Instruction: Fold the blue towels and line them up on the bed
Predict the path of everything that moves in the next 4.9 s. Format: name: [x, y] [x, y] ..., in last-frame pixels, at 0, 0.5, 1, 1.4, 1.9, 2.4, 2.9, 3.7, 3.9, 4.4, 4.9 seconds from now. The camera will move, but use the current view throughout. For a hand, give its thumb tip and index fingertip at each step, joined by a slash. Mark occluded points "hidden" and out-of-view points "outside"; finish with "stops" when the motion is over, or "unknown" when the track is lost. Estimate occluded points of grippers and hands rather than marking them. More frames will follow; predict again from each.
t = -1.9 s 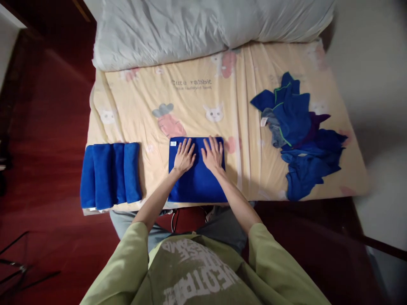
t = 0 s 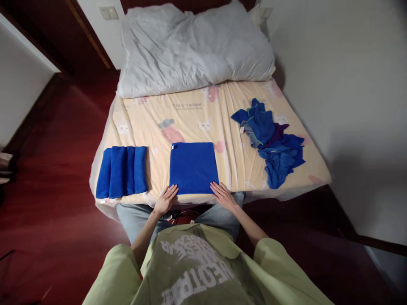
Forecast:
left hand: [175, 197]/[180, 188] [167, 200]/[178, 191] [169, 198]/[178, 190] [172, 194]/[178, 188] [172, 189]/[178, 187] [171, 186]/[174, 183] [170, 179]/[172, 179] [171, 174]/[170, 176] stops
right hand: [215, 194]/[209, 186] [221, 195]/[210, 189] [221, 194]/[211, 189] [220, 194]/[211, 189] [218, 191]/[210, 189] [219, 186]/[214, 183] [218, 177]/[217, 177] [217, 172]/[217, 174] stops

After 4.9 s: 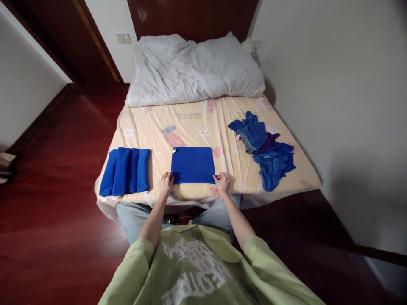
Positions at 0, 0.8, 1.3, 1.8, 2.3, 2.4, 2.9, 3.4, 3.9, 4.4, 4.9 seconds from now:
left hand: [173, 176]/[173, 176] [174, 182]/[178, 176] [171, 190]/[178, 184] [169, 193]/[175, 187] [172, 182]/[173, 181] [172, 181]/[173, 180] [172, 179]/[173, 181] [172, 179]/[172, 181] [171, 179]/[172, 180] [171, 179]/[172, 182] [172, 185]/[177, 178]
right hand: [214, 175]/[216, 177] [213, 184]/[208, 176] [215, 191]/[209, 184] [216, 193]/[210, 186] [215, 184]/[214, 182] [215, 183]/[214, 181] [215, 178]/[215, 180] [214, 177]/[214, 179] [214, 177]/[215, 178] [214, 177]/[215, 178] [213, 184]/[209, 178]

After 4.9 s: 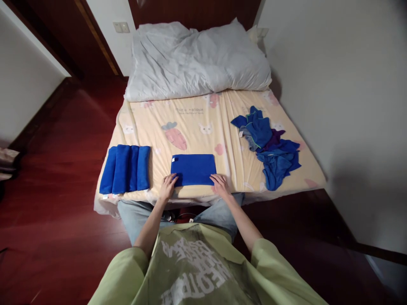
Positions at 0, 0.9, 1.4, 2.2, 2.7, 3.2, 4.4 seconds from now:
left hand: [173, 183]/[177, 177] [171, 187]/[179, 179] [169, 194]/[178, 186] [171, 182]/[170, 181] [170, 180]/[170, 182] [171, 181]/[170, 182] [170, 187]/[178, 180]
right hand: [215, 183]/[210, 176] [219, 186]/[210, 178] [218, 192]/[209, 185] [215, 179]/[215, 178] [214, 177]/[214, 179] [214, 178]/[214, 179] [214, 186]/[207, 179]

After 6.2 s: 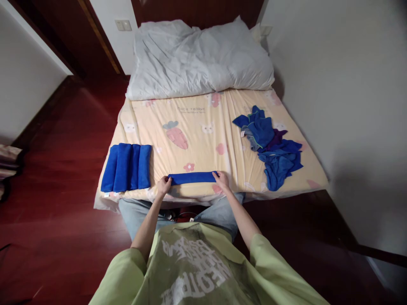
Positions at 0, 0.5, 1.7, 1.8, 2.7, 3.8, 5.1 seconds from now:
blue towel with white tag: [193, 178] [193, 178] [148, 174] [141, 171] [135, 166] [132, 170] [132, 170]
left hand: [170, 177]/[170, 180] [172, 180]/[176, 177] [143, 150]/[147, 149] [139, 147]/[143, 147] [134, 148]/[141, 146] [177, 211]/[181, 212] [180, 215]/[180, 214]
right hand: [213, 172]/[213, 175] [214, 178]/[209, 175] [151, 199]/[154, 198] [139, 198]/[144, 197] [130, 190]/[130, 190] [251, 162]/[253, 163] [263, 131]/[264, 130]

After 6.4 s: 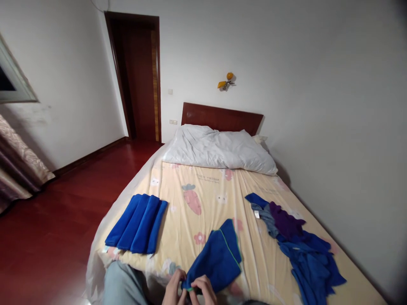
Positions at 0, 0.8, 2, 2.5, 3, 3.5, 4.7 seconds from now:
blue towel with green trim: [217, 258] [192, 271] [178, 270] [201, 258] [215, 251] [230, 244] [217, 236]
left hand: [187, 284]/[188, 282] [159, 260]/[161, 257] [124, 228]/[126, 227] [144, 218]/[142, 215] [162, 206]/[162, 204] [169, 200]/[166, 198] [181, 194]/[180, 194]
right hand: [195, 287]/[192, 288] [212, 275]/[210, 282] [257, 281]/[254, 279] [292, 263]/[292, 264] [304, 254]/[305, 255] [339, 255]/[340, 254] [267, 216]/[267, 216]

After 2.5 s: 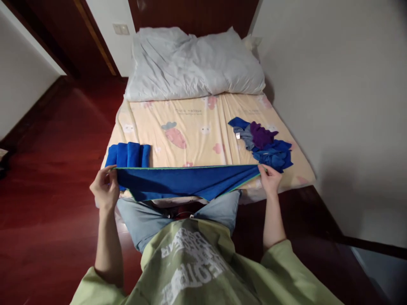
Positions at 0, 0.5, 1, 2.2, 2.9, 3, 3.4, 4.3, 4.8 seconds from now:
blue towel with green trim: [186, 182] [197, 174] [209, 167] [200, 162] [196, 164] stops
left hand: [113, 169]/[112, 167] [128, 152]/[129, 151] [130, 144]/[128, 143] [157, 136]/[155, 136] [156, 137]/[157, 138] [158, 137]/[156, 136] [193, 149]/[193, 143] [169, 142]/[164, 136] [186, 146]/[183, 139]
right hand: [259, 165]/[258, 165] [269, 156]/[270, 157] [298, 150]/[299, 148] [244, 136]/[244, 136] [230, 136]/[229, 137] [230, 136]/[229, 137] [194, 146]/[194, 140] [223, 141]/[227, 136] [204, 145]/[206, 138]

